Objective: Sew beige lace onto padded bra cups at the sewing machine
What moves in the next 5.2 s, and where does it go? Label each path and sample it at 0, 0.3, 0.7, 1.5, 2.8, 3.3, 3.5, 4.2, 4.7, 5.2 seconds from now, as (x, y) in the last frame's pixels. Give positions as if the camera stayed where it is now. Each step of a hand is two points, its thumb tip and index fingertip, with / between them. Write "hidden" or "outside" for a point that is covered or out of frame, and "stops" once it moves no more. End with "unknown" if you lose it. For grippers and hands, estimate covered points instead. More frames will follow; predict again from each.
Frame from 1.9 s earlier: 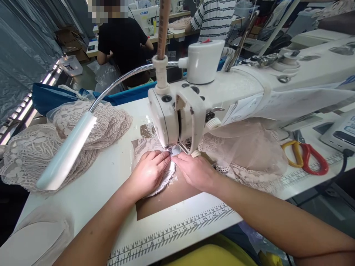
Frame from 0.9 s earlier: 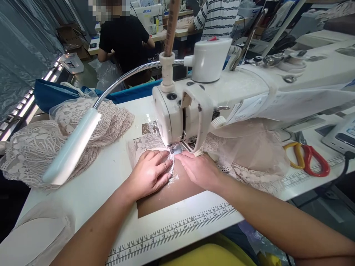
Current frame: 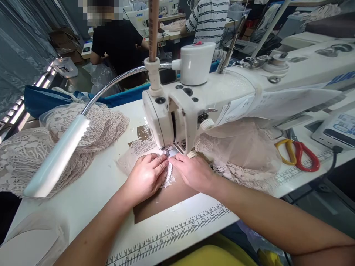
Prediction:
beige lace-covered padded bra cup: (146, 161) (145, 162) (145, 163) (144, 162) (131, 157) (126, 156) (122, 158) stops
beige lace-covered padded bra cup: (31, 244) (31, 244) (31, 244) (31, 244) (31, 244) (31, 244) (31, 244) (124, 262) (165, 197) (164, 194)
small black thread snips: hidden hidden hidden hidden hidden hidden hidden (176, 166) (207, 168) hidden
left hand: (167, 171)/(171, 162) (166, 171)/(169, 159) (163, 175)/(168, 167) (167, 172)/(170, 165) (152, 158)/(157, 150) (127, 164)/(125, 152) (55, 202)/(43, 199) outside/(122, 237) (159, 176)/(158, 178) (150, 170)/(146, 175)
right hand: (180, 165)/(171, 161) (179, 164)/(172, 161) (179, 167)/(171, 166) (180, 167)/(172, 166) (180, 166)/(170, 163) (180, 166)/(169, 164) (180, 167)/(171, 166) (179, 167)/(171, 166) (176, 188)/(179, 191) (174, 179)/(178, 181)

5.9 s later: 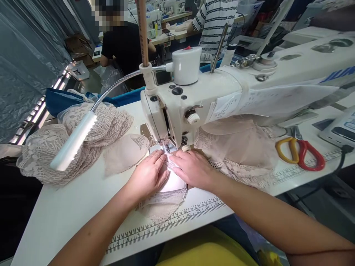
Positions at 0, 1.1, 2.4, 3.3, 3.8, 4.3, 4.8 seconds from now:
beige lace-covered padded bra cup: (164, 183) (157, 176) (154, 175) (155, 171) (153, 166) (152, 161) (150, 159)
left hand: (168, 170)/(167, 155) (164, 169)/(168, 161) (162, 168)/(172, 161) (161, 164)/(170, 155) (161, 163)/(169, 154) (162, 167)/(165, 153) (157, 172)/(154, 176)
right hand: (174, 166)/(171, 161) (181, 159)/(173, 160) (178, 158)/(170, 157) (176, 158)/(171, 157) (177, 159)/(171, 159) (177, 159)/(170, 157) (178, 168)/(168, 170)

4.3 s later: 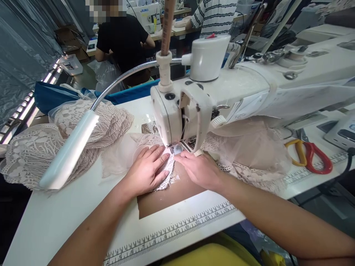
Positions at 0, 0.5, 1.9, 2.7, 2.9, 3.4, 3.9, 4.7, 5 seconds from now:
beige lace-covered padded bra cup: (155, 163) (153, 161) (153, 159) stops
left hand: (167, 170)/(170, 155) (162, 177)/(159, 181) (171, 172)/(176, 160) (172, 171)/(176, 161) (171, 170)/(175, 159) (167, 176)/(174, 168) (166, 175)/(174, 168) (168, 173)/(175, 165) (168, 169)/(174, 160)
right hand: (184, 162)/(175, 160) (185, 171)/(174, 174) (186, 170)/(174, 170) (186, 167)/(176, 166) (186, 167)/(175, 164) (181, 181)/(179, 180) (182, 180)/(177, 179) (185, 174)/(178, 173) (185, 174)/(179, 173)

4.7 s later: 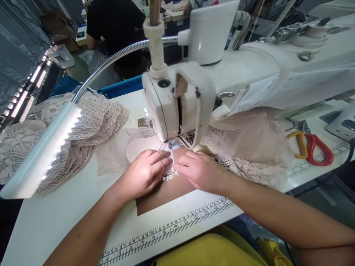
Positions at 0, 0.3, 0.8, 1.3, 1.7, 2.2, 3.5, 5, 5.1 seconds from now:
beige lace-covered padded bra cup: (149, 153) (149, 153) (148, 152) (147, 150) (144, 149) (154, 164) (148, 165) (140, 155) (139, 154)
left hand: (165, 169)/(173, 161) (166, 165)/(172, 156) (167, 165)/(173, 155) (164, 161)/(171, 153) (161, 158)/(168, 149) (163, 171)/(161, 166) (174, 172)/(176, 160) (161, 156)/(166, 149) (160, 155)/(164, 148)
right hand: (183, 170)/(176, 168) (184, 170)/(177, 169) (184, 164)/(180, 167) (185, 158)/(176, 155) (183, 158)/(173, 154) (185, 158)/(177, 155) (179, 171)/(184, 175) (175, 166)/(172, 161) (174, 166)/(171, 160)

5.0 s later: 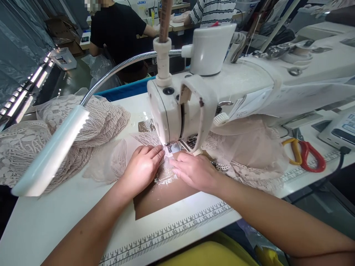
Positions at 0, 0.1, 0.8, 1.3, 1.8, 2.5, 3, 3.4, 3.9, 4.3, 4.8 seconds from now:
beige lace-covered padded bra cup: (140, 158) (139, 157) (129, 156) (160, 207) (158, 207) (157, 222) (159, 224) (161, 224) (161, 225) (162, 225) (168, 225)
small black thread snips: hidden hidden (203, 162) (203, 174) (186, 177) (169, 182) (171, 182) (170, 173) (169, 180) (168, 183) (171, 181)
left hand: (161, 160)/(165, 153) (160, 158)/(164, 151) (150, 155)/(152, 148) (164, 212)/(172, 191) (156, 182)/(155, 179) (161, 189)/(162, 190) (166, 192)/(155, 199) (168, 192)/(159, 198) (163, 191)/(161, 196) (166, 193)/(156, 199) (161, 195)/(163, 186)
right hand: (174, 169)/(171, 164) (173, 169)/(170, 163) (210, 171)/(208, 171) (208, 173)/(204, 176) (190, 181)/(177, 175) (163, 188)/(158, 183) (165, 189)/(162, 185) (165, 179)/(166, 177) (167, 186)/(164, 180) (165, 189)/(163, 187) (166, 190)/(164, 186)

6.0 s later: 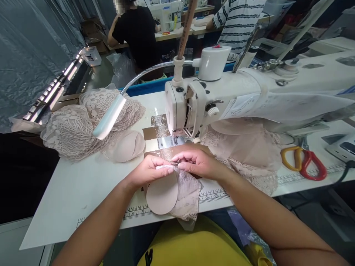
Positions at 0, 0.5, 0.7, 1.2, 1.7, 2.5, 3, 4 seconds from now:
beige lace-covered padded bra cup: (124, 146) (124, 146) (124, 146) (124, 146) (124, 146) (130, 166) (139, 178) (146, 189)
beige lace-covered padded bra cup: (170, 193) (172, 201) (172, 195) (165, 200) (169, 200) (191, 197) stops
small black thread snips: (177, 163) (177, 165) (181, 164) (176, 164) (176, 169) (182, 182) (167, 156) (167, 156)
left hand: (174, 170)/(173, 174) (164, 176)/(163, 169) (146, 181)/(148, 172) (162, 169)/(164, 172) (167, 172)/(171, 174) (142, 151)/(139, 147) (146, 155)/(144, 155) (159, 168)/(160, 167)
right hand: (177, 165)/(171, 162) (170, 175)/(173, 173) (174, 173)/(177, 174) (175, 168)/(172, 164) (171, 174)/(166, 169) (189, 180)/(187, 184) (159, 163)/(163, 165) (162, 159)/(159, 158)

